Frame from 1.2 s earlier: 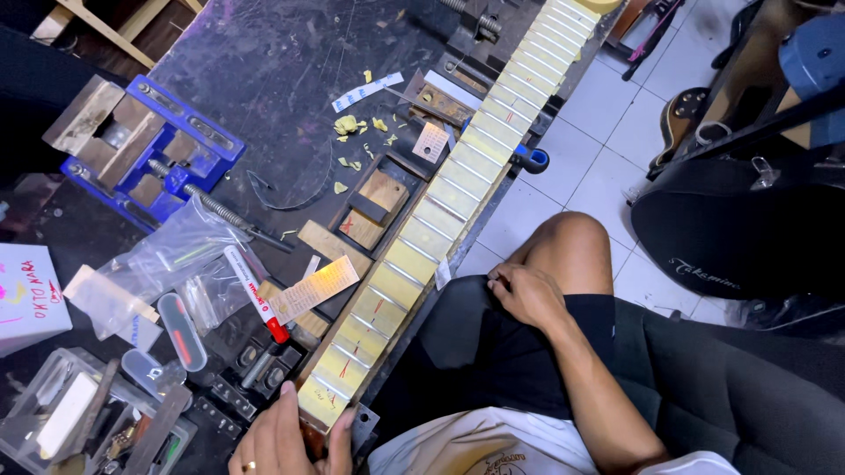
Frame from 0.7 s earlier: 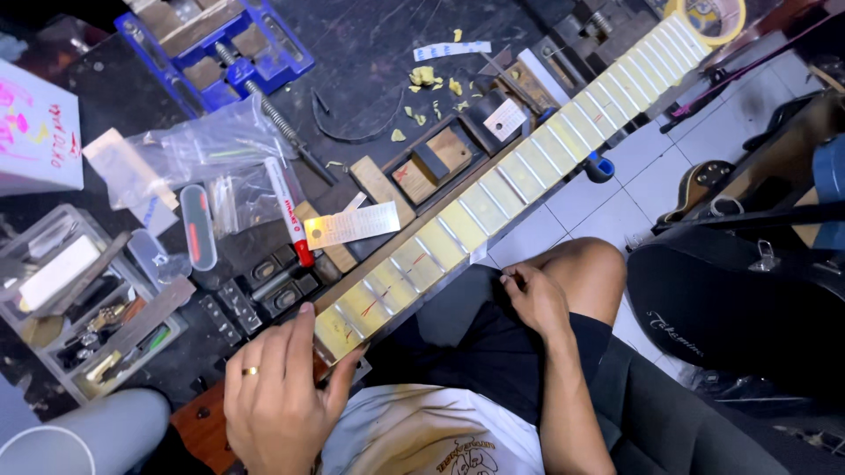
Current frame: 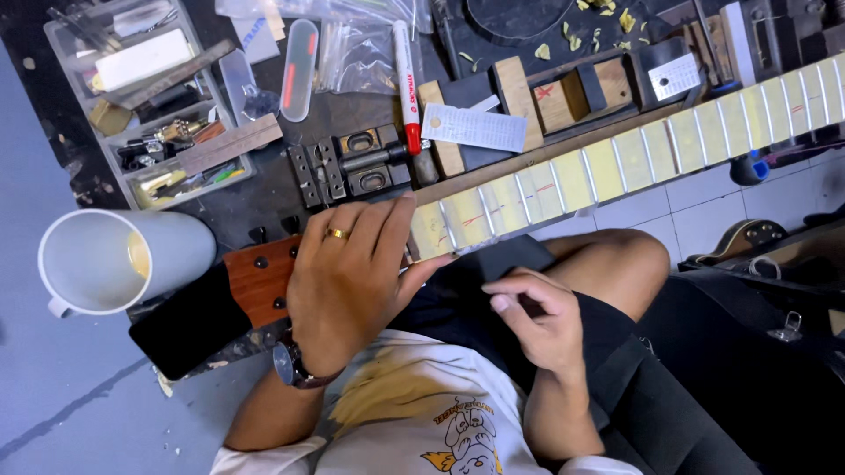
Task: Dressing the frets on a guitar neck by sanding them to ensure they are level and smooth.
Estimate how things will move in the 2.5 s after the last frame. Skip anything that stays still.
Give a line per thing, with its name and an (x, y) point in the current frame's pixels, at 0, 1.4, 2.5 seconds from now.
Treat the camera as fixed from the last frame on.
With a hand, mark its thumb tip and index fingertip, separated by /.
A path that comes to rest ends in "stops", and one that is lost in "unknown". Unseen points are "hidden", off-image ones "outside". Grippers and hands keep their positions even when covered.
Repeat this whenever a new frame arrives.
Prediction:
strip of yellow masking tape: (428, 231) (428, 242) (358, 239)
left hand: (455, 256)/(409, 200) (429, 261)/(423, 271) (325, 270)/(318, 257)

